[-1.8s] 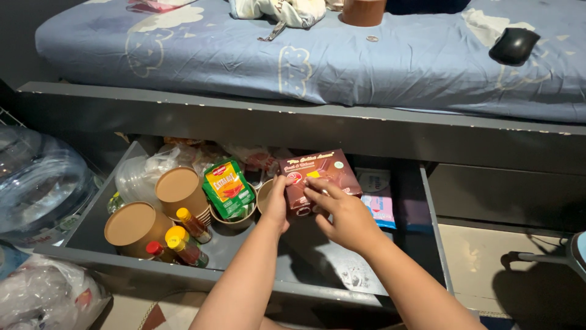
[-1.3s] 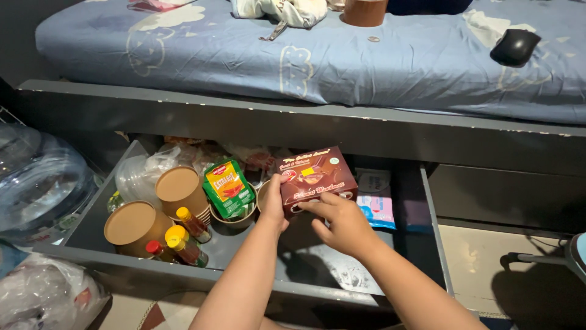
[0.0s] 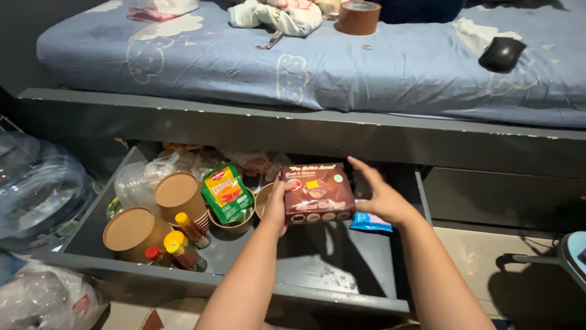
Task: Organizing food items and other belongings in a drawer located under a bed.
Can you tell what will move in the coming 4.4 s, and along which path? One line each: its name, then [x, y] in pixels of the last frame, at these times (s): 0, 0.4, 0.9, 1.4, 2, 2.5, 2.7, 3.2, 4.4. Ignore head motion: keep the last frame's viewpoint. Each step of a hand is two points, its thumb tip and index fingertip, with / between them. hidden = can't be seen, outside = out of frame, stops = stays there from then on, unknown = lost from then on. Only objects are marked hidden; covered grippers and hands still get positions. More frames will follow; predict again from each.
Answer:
brown snack box: [318, 192] [317, 190] [328, 198] [335, 217] [327, 212] [325, 209] stops
brown tape roll: [358, 17] [358, 17] [358, 17] [358, 17] [358, 17] [358, 17] [358, 17] [358, 17] [355, 5]
left hand: [289, 184]/[293, 168] [289, 183]/[287, 164] [321, 208]/[304, 186] [320, 227]/[312, 212] [317, 232]/[314, 217] [313, 235]/[314, 235] [314, 239]/[320, 216] [313, 249]/[318, 232] [321, 234]/[321, 232]
right hand: [353, 203]/[353, 158] [345, 214]/[346, 164] [352, 208]/[340, 192] [351, 223]/[346, 226] [339, 224]/[340, 225] [342, 230]/[351, 220] [342, 233]/[345, 225] [339, 223]/[346, 219] [362, 22]/[377, 5]

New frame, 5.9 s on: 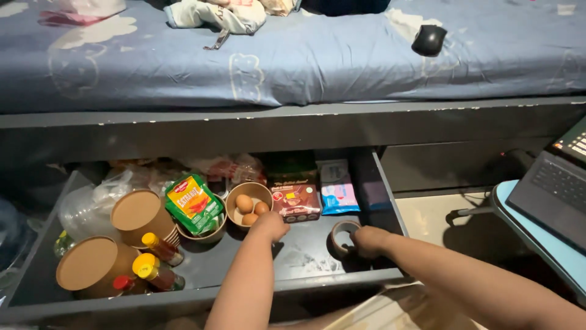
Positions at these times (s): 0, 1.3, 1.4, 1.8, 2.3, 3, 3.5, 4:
brown tape roll: [345, 238] [358, 240] [358, 240] [358, 240] [358, 240] hidden hidden hidden
metal nail clipper: [222, 39] [225, 37] [225, 37] [278, 134] [363, 292] [321, 231] [320, 191] [318, 167]
dark gray food drawer: [220, 261] [220, 261] [220, 261] [220, 261] [286, 274] [279, 245] [263, 216] [267, 200]
left hand: [288, 228]/[280, 228] [219, 41]/[208, 39] [217, 38]/[214, 44] [300, 200]/[299, 198] [279, 278]/[250, 256] [266, 240]/[248, 218] [262, 189]/[241, 159] [256, 169]/[241, 137]
right hand: [359, 250]/[356, 247] [283, 202]/[292, 205] [281, 198]/[288, 206] [297, 186]/[283, 198] [345, 269]/[348, 272] [320, 231]/[323, 226] [310, 185]/[316, 159] [306, 163]/[310, 149]

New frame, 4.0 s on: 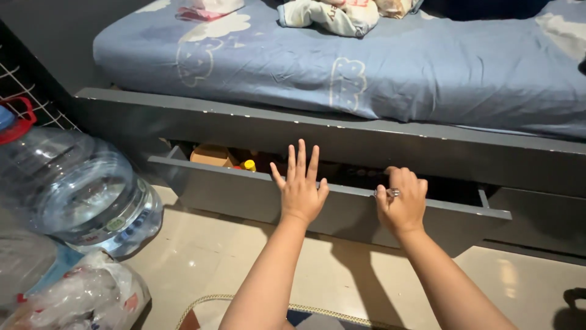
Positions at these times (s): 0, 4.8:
metal nail clipper: [392, 193] outside
right hand: [379, 187]/[387, 172] outside

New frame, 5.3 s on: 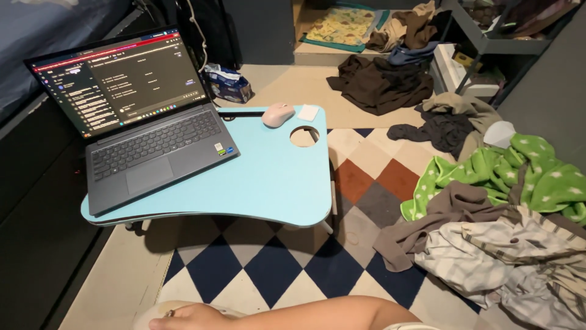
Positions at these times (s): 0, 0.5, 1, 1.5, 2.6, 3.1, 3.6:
metal nail clipper: [169, 314] outside outside hidden hidden hidden hidden
right hand: [157, 321]/outside [152, 315]/[139, 328] outside outside unknown

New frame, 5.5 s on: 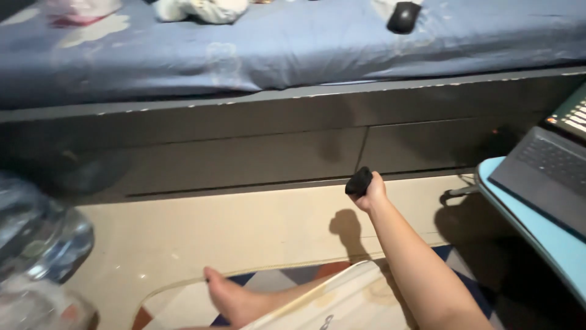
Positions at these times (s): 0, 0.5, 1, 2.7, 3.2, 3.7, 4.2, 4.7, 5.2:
dark gray clothes drawer: [449, 145] [441, 140] [455, 141] [517, 156] [517, 156] [517, 156] [492, 116] [477, 119] [481, 127]
black sock: [359, 182] [373, 179] [381, 183] hidden hidden hidden [450, 200] [486, 193] [423, 213]
light blue lap table: [545, 229] [545, 229] [545, 229] outside outside outside [553, 268] stops
gray laptop: [549, 170] [549, 170] [549, 170] outside outside outside outside stops
white cup with black lid: hidden hidden hidden hidden [514, 177] [514, 177] [514, 177] [512, 166] [421, 182]
right hand: [364, 171]/[367, 180] [381, 170]/[381, 173] [387, 174]/[386, 173] unknown

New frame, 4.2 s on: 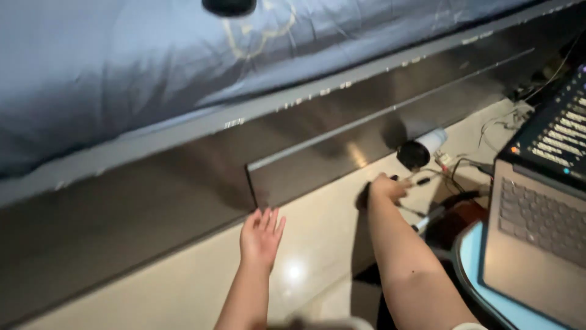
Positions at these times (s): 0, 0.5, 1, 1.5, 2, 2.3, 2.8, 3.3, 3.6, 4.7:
dark gray clothes drawer: [394, 133] [377, 115] [383, 120] [401, 140] [414, 148] [414, 148] [414, 148] [406, 161] [392, 153] outside
black sock: [370, 192] [402, 175] [343, 244] [382, 292] [380, 305] [346, 189] hidden hidden hidden hidden
white cup with black lid: [422, 148] [420, 140] [333, 201] [337, 253] [316, 293] [261, 309] outside outside outside outside
left hand: [257, 212]/[262, 209] [277, 197]/[282, 194] [278, 198]/[274, 199] [283, 217]/[282, 216] [310, 321]/[306, 261] outside/[262, 298] outside outside outside outside
right hand: [383, 175]/[407, 180] [413, 154]/[434, 150] [348, 218]/[354, 217] [384, 272]/[376, 255] [351, 269]/[342, 267] [367, 172]/[363, 170] [307, 162]/[315, 152] [285, 204]/[337, 176] [285, 195]/[334, 169] outside

